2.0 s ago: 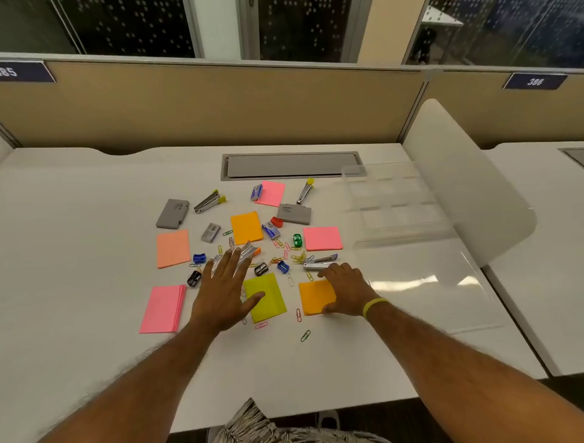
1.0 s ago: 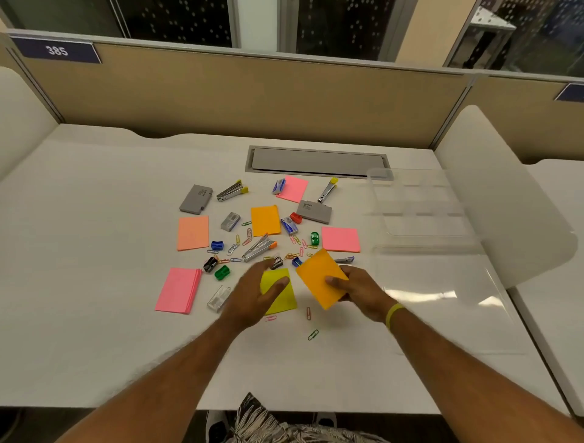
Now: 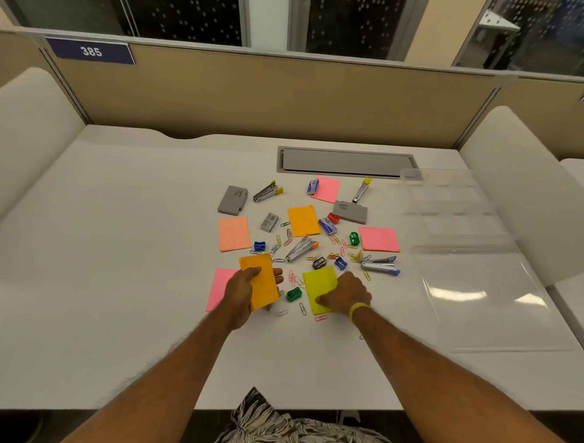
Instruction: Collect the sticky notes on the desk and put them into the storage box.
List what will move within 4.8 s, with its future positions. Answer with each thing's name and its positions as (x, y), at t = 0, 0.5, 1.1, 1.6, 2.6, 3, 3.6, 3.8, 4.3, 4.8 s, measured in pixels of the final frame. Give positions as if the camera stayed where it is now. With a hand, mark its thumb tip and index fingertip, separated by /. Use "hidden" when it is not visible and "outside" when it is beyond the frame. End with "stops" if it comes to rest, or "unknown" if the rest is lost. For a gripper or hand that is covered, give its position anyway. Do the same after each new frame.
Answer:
orange sticky note pad: (259, 280) (241, 280) hidden hidden hidden hidden hidden hidden hidden hidden
yellow-green sticky note pad: (321, 290) (285, 273) (189, 272) (171, 275) hidden hidden hidden hidden hidden hidden
thick pink sticky note pad: (220, 288) (220, 288) (220, 288) (225, 291) (201, 262) (189, 255) (190, 245) (196, 246) hidden hidden
peach sticky note pad: (234, 234) (234, 234) (234, 234) (234, 234) (234, 234) (233, 233) (225, 221) (217, 236) (229, 243) (235, 242)
left hand: (257, 271)/(264, 268) (235, 256)/(250, 259) (186, 262)/(202, 257) (169, 258)/(186, 259) (202, 245)/(215, 247) (187, 244)/(199, 238) (180, 222)/(198, 226) (194, 214)/(217, 221) (227, 230)/(235, 230) (234, 227)/(241, 228)
right hand: (315, 298)/(342, 282) (292, 264)/(288, 267) (238, 282)/(246, 273) (227, 307)/(231, 266) (201, 246)/(205, 240) (229, 234)/(251, 220) (235, 208)/(234, 220) (225, 222)/(222, 233) (269, 221)/(275, 224) (292, 228)/(316, 210)

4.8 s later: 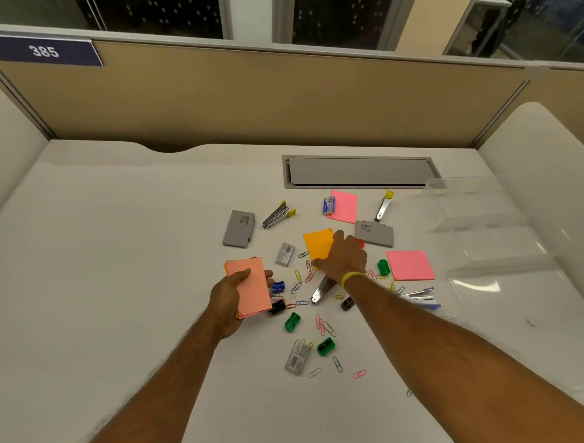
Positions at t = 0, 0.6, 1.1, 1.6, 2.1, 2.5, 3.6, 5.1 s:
peach sticky note pad: (249, 286) (250, 287) (254, 284) (271, 274) (268, 273) (275, 281) hidden hidden
orange sticky note pad: (320, 246) (318, 243) (321, 237) (292, 263) (286, 279) (305, 293) (361, 299) (439, 201)
left hand: (248, 272)/(255, 267) (249, 271)/(255, 267) (254, 268)/(258, 266) (275, 258)/(275, 259) (285, 287)/(285, 275) (295, 297)/(286, 282) (386, 300)/(372, 284) (467, 237)/(446, 225)
right hand: (312, 260)/(337, 235) (308, 261)/(323, 247) (330, 250)/(328, 242) (298, 276)/(292, 268) (288, 284)/(285, 292) (301, 299)/(304, 291) (375, 346)/(374, 264) (462, 195)/(463, 198)

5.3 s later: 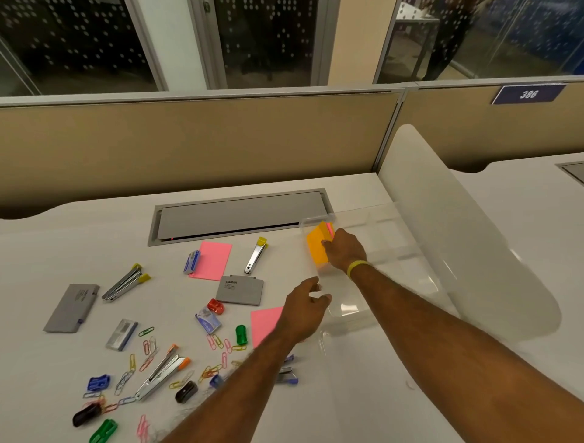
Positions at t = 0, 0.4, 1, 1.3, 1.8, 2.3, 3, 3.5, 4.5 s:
pink sticky note pad: (265, 324) (265, 324) (267, 328) (271, 325) (282, 326) (187, 319) (138, 307) (134, 308) hidden
pink sticky note pad: (213, 260) (213, 260) (213, 260) (213, 260) (213, 260) (213, 260) (209, 258) (195, 263) (169, 318)
left hand: (328, 293)/(316, 275) (294, 305)/(287, 284) (198, 354)/(197, 332) (173, 371)/(173, 347) (180, 359)/(182, 336) (178, 305)/(187, 301) (130, 291)/(142, 285) (127, 291)/(137, 287) (165, 311)/(174, 303)
right hand: (328, 239)/(335, 241) (329, 249)/(326, 241) (274, 351)/(273, 305) (273, 351)/(280, 306) (277, 325)/(288, 311) (195, 311)/(190, 316) (199, 278)/(222, 245) (189, 279)/(219, 247) (154, 322)/(179, 301)

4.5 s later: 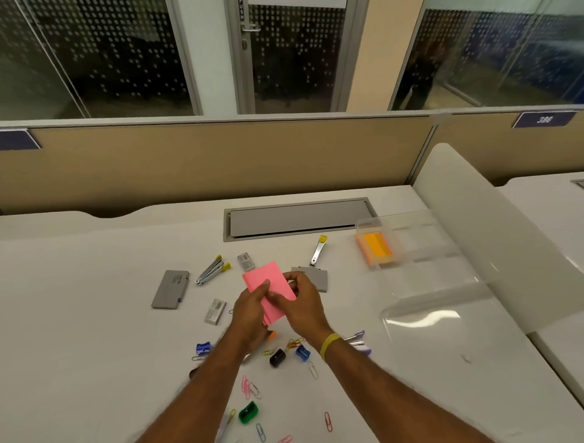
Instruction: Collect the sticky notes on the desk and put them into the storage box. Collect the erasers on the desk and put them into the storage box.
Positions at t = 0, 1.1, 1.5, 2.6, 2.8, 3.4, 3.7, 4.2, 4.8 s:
pink sticky note pad: (271, 290) (379, 253) (388, 231) (378, 246) stops
green pencil sharpener: (315, 314) (315, 314) (315, 314) (315, 314) (315, 314) (315, 314) (305, 314) (285, 314) (241, 317)
left hand: (268, 284)/(266, 282) (354, 268)/(357, 269) (364, 280)/(365, 274) (337, 316)/(310, 282) (316, 342)/(284, 296) (276, 357)/(254, 317) (262, 340)/(249, 313) (277, 306)/(286, 306) (235, 320)/(244, 309)
right hand: (266, 290)/(279, 277) (394, 258)/(391, 252) (398, 236)/(398, 230) (345, 291)/(355, 259) (322, 319)/(334, 277) (309, 336)/(309, 306) (312, 324)/(304, 309) (276, 322)/(277, 302) (287, 343)/(289, 327)

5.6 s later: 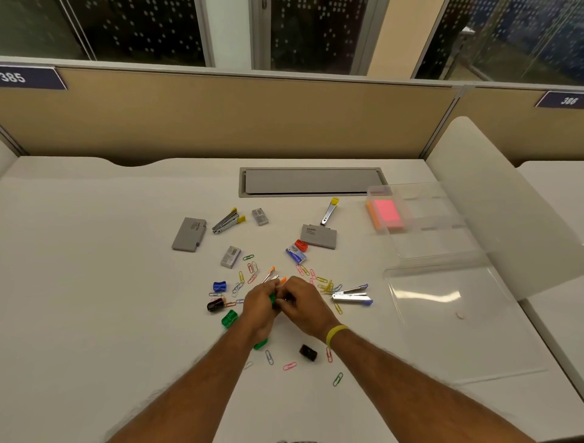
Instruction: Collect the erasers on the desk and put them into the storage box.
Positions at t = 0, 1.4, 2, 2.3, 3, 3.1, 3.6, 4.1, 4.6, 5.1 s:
black pencil sharpener: (308, 353) (271, 316) (260, 309) hidden hidden hidden hidden hidden hidden hidden
blue pencil sharpener: hidden (308, 299) (279, 292) (254, 305) (206, 321) (203, 321) (177, 323) (175, 320) (172, 317) (174, 315)
green pencil sharpener: (261, 344) (261, 344) (261, 344) (261, 344) (227, 312) (215, 312) (182, 335) (178, 332) (176, 331) (179, 328)
green pencil sharpener: (229, 319) (229, 319) (229, 319) (229, 319) (229, 319) (229, 319) (231, 318) (236, 304) (226, 304) (244, 283)
black pencil sharpener: (216, 305) (216, 305) (216, 305) (216, 305) (216, 305) (216, 305) (216, 305) (216, 305) (213, 307) (225, 285)
left hand: (276, 286)/(285, 282) (272, 302)/(281, 298) (260, 290)/(268, 294) (251, 288)/(260, 293) (209, 299)/(212, 302) (204, 297)/(215, 302) (176, 310)/(179, 316) (173, 307)/(176, 313) (170, 305)/(173, 311) (172, 302)/(176, 308)
right hand: (278, 299)/(280, 300) (302, 304)/(308, 297) (273, 300)/(280, 295) (256, 311)/(258, 298) (221, 322)/(230, 309) (206, 323)/(215, 308) (223, 330)/(224, 308) (223, 310)/(230, 302) (212, 311)/(213, 298) (215, 290)/(228, 290)

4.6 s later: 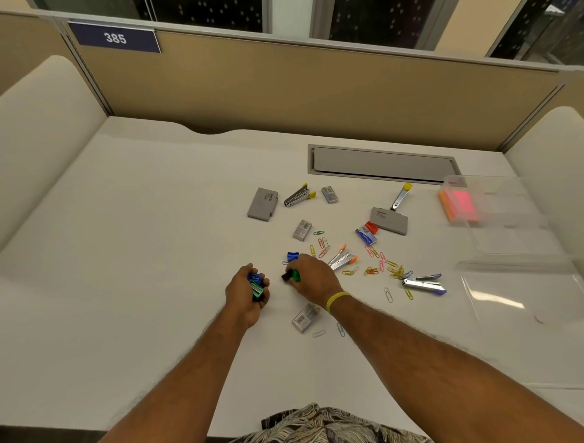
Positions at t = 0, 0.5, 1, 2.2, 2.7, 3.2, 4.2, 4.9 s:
blue pencil sharpener: (255, 279) (257, 276) (258, 274) (302, 252) hidden hidden hidden hidden
green pencil sharpener: (257, 291) (259, 289) (260, 286) (303, 263) hidden hidden hidden hidden
green pencil sharpener: (296, 275) (318, 257) (340, 242) (328, 257) hidden hidden hidden hidden
black pencil sharpener: (287, 275) (304, 256) (323, 250) hidden hidden hidden hidden hidden
blue pencil sharpener: (293, 257) (293, 257) (293, 257) (323, 242) (403, 241) hidden hidden hidden
left hand: (253, 267)/(257, 273) (255, 265)/(259, 270) (255, 262)/(260, 268) (298, 244)/(305, 246) (404, 233)/(414, 229) (489, 224)/(501, 224) (485, 208)/(476, 203) (403, 262)/(376, 233)
right hand: (287, 278)/(287, 267) (295, 259)/(306, 261) (313, 234)/(312, 245) (325, 242)/(322, 248) (407, 238)/(403, 230) (488, 227)/(476, 225) (526, 215)/(505, 211) (397, 265)/(410, 233)

